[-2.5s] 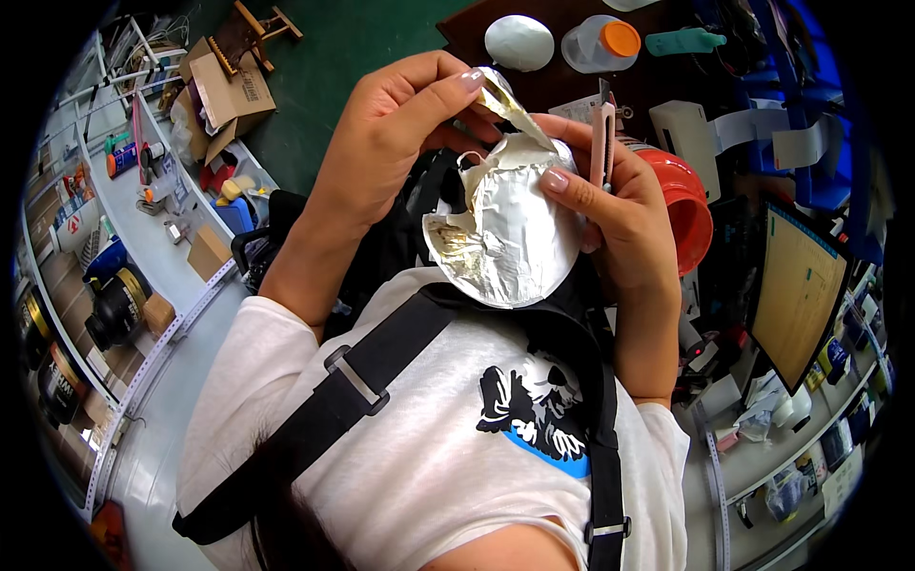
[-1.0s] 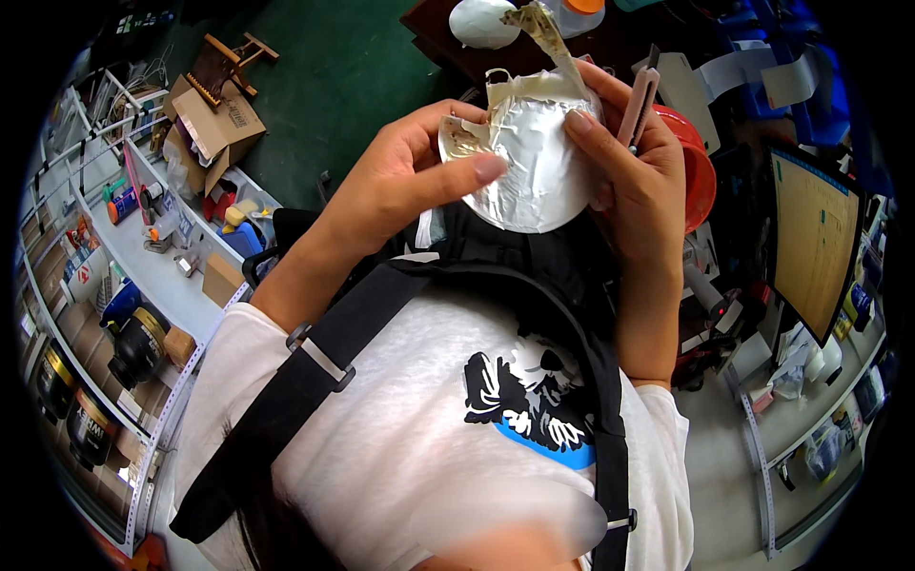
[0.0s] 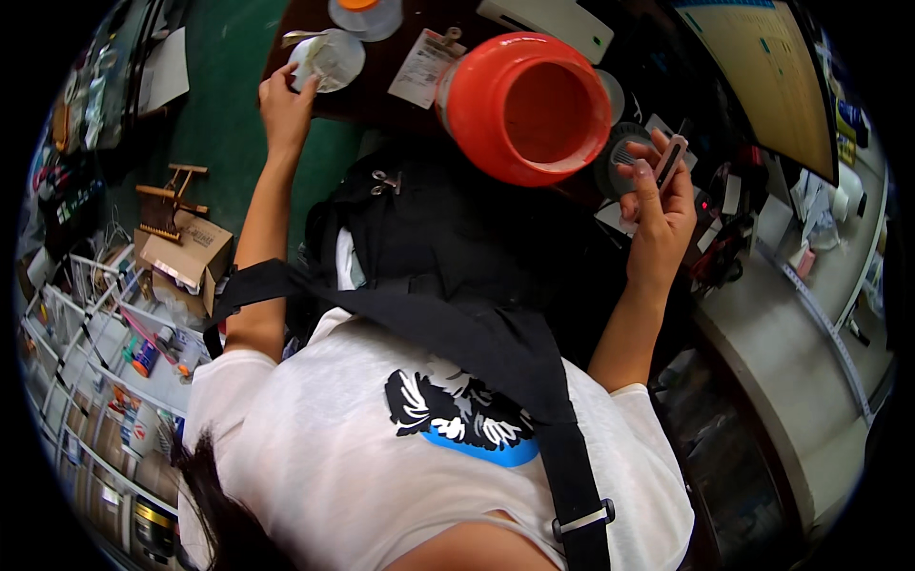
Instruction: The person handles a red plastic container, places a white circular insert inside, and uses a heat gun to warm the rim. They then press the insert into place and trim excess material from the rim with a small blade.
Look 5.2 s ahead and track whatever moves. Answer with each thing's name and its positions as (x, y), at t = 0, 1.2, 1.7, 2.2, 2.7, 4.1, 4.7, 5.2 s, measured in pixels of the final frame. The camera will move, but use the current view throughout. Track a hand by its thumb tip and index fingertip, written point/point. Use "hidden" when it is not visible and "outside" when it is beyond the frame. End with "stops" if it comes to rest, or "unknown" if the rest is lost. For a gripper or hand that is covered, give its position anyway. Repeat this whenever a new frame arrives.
pink utility knife: (668, 163) hidden hidden hidden hidden (596, 168) (584, 183) (589, 181)
large red plastic jar: (526, 108) (517, 157) (511, 172) (518, 171) (517, 151) (614, 136) (613, 128) (621, 134)
right hand: (642, 163)/(650, 136) (606, 155)/(570, 120) (610, 167)/(575, 130) (610, 173)/(577, 135) (615, 176)/(583, 137) (592, 176)/(606, 166) (575, 187)/(597, 163) (578, 184)/(600, 163)

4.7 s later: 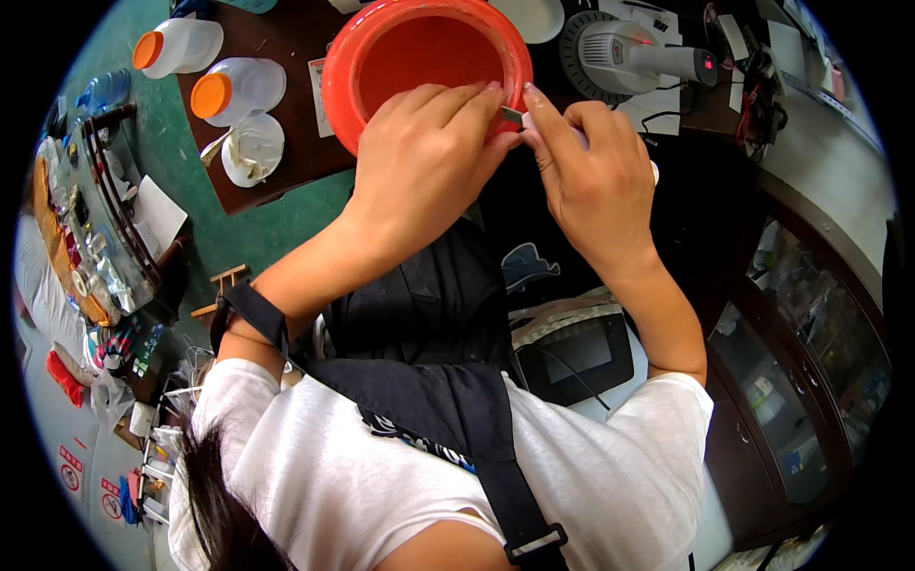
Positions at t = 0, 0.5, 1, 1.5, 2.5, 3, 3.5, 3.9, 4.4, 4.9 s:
pink utility knife: (532, 123) (536, 117) (539, 112) (536, 118) (597, 88) (543, 26) (483, 18) (473, 12) (464, 13) (463, 14)
large red plastic jar: (426, 71) (441, 69) (446, 74) (450, 72) (434, 62) (377, 49) outside outside outside outside
left hand: (502, 138)/(497, 90) (500, 128)/(500, 103) (500, 129)/(502, 99) (503, 126)/(503, 101) (506, 128)/(523, 86) (413, 110)/(341, 37) (394, 101)/(364, 38) (390, 65)/(382, 21) stops
right hand: (526, 133)/(530, 92) (527, 127)/(535, 89) (532, 126)/(541, 88) (526, 132)/(538, 94) (593, 94)/(592, 84) (542, 41)/(528, 16) (518, 14)/outside (504, 4)/outside (481, 5)/(458, 1) (494, 4)/(445, 3)

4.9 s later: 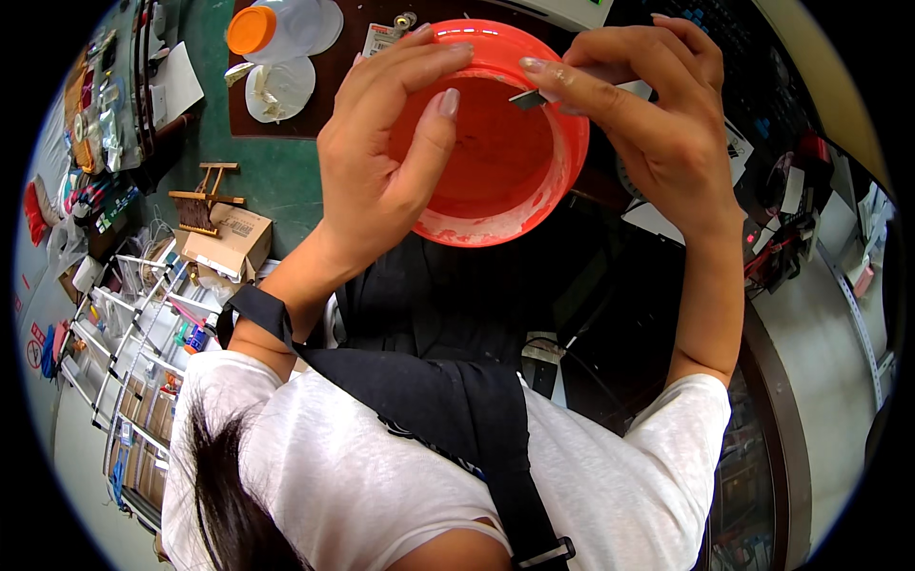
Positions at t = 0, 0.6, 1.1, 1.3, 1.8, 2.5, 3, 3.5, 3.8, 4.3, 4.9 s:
pink utility knife: (546, 97) (562, 96) (559, 110) (555, 113) (621, 61) hidden hidden hidden hidden hidden hidden
large red plastic jar: (486, 134) (512, 142) (514, 146) (517, 164) (487, 169) (475, 124) (483, 118) (153, 415) hidden hidden hidden
left hand: (442, 106)/(462, 61) (447, 105)/(460, 64) (455, 98)/(465, 27) (412, 84)/(437, 17) (381, 55)/(403, 8) (373, 130)/(355, 67) (389, 233)/(320, 125) (179, 260)/(181, 254) (182, 278)/(181, 272) (111, 262)/(111, 259) (69, 285)/(68, 269)
right hand: (587, 99)/(534, 77) (592, 108)/(558, 77) (594, 118)/(549, 90) (592, 118)/(542, 91) (611, 75)/(606, 35) (546, 107)/(555, 94) (532, 172)/(541, 155) (189, 418)/(188, 387) (187, 470)/(191, 453) (76, 381)/(82, 388) (68, 303)/(69, 305)

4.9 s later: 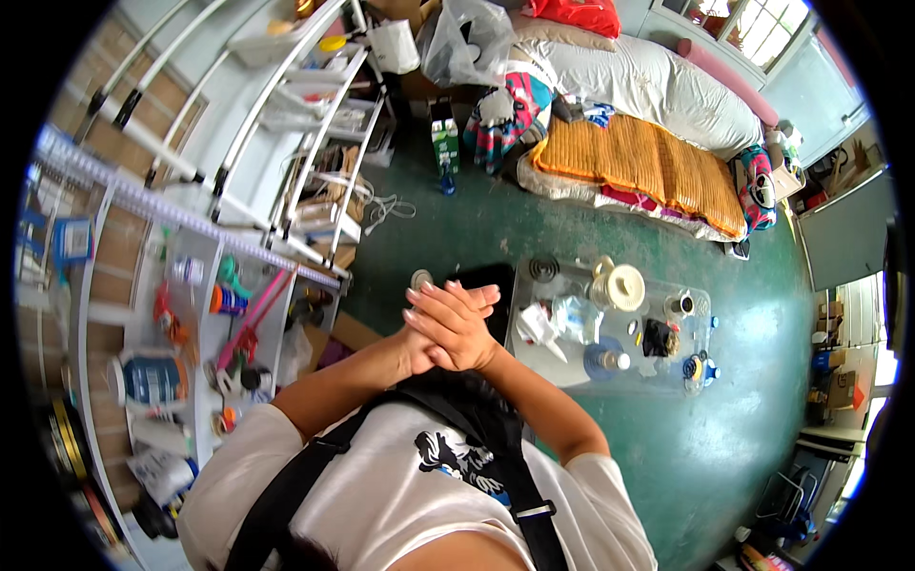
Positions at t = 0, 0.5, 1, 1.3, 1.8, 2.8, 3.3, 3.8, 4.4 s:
large clear plastic bag of lids: (469, 43) (469, 43) (466, 39) (457, 67) (466, 15) (470, 5) (467, 16) (457, 5) outside
black lid with white liner: hidden (467, 52) (467, 52) (467, 52) (464, 40) (480, 16) hidden hidden (482, 39)
left hand: (446, 290)/(476, 288) (392, 125)/(392, 137) (411, 91)/(413, 93) (476, 48)/(476, 48) (470, 26)/(471, 23) (457, 9)/(457, 2) (434, 10)/outside (427, 4)/outside outside
right hand: (421, 345)/(406, 306) (448, 149)/(449, 142) (485, 64)/(486, 62) (476, 66)/(480, 66) (472, 50)/(470, 55) (494, 28)/(488, 32) (445, 63)/(445, 64) (456, 84)/(459, 85) (498, 33)/(498, 38)

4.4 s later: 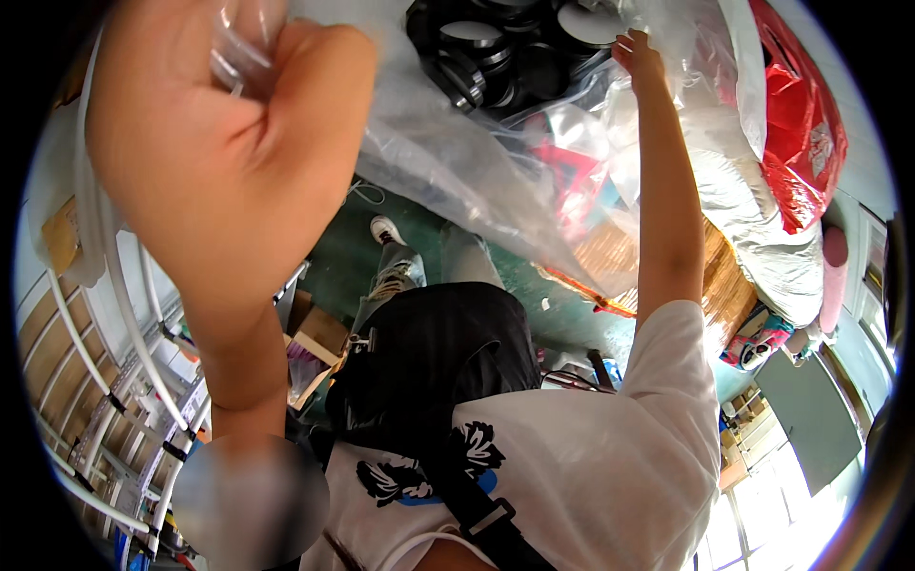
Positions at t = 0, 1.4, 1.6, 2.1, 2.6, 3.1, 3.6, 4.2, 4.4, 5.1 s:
large clear plastic bag of lids: (522, 114) (566, 83) stops
black lid with white liner: (589, 23) (472, 362) (486, 432) (472, 490) (479, 482) (343, 396) (195, 391) (270, 364) (353, 359) (521, 397)
right hand: (630, 31)/(625, 31) (497, 364)/(508, 361) (517, 357)/(501, 363) (517, 393)/(503, 417) (533, 389)/(512, 410) (269, 350)/(244, 341) (158, 390)/(149, 387) (199, 336)/(202, 346) (288, 302)/(286, 314) (550, 353)/(556, 347)

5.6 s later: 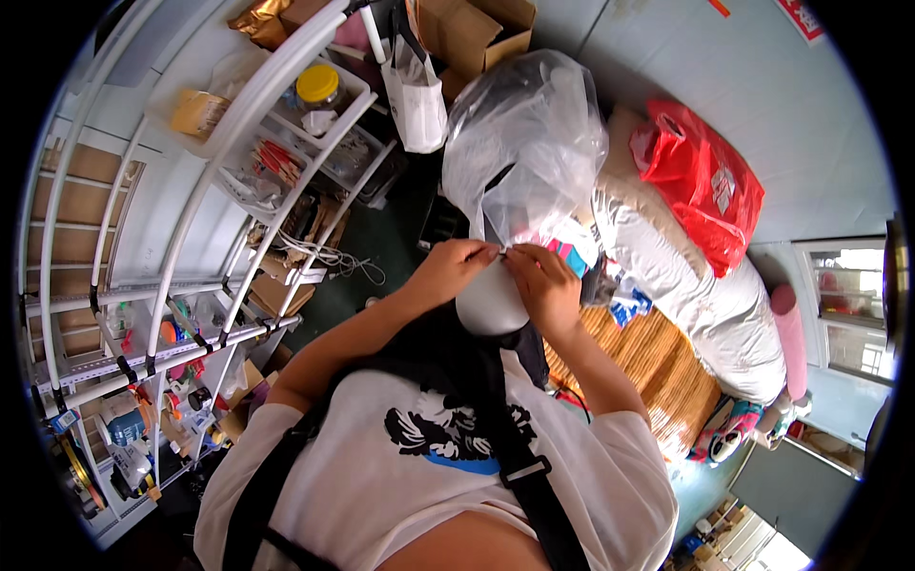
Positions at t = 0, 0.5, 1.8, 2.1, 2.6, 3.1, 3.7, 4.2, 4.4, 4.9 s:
black lid with white liner: (493, 294) (483, 293) (525, 268) (524, 271) (524, 274) stops
left hand: (494, 254)/(493, 251) (480, 246)/(479, 245) (527, 222)/(514, 239) (528, 226)/(516, 238) (525, 233)/(517, 230) (529, 230)/(524, 225) (529, 237)/(523, 230) stops
right hand: (516, 267)/(513, 254) (498, 264)/(501, 260) (543, 250)/(546, 238) stops

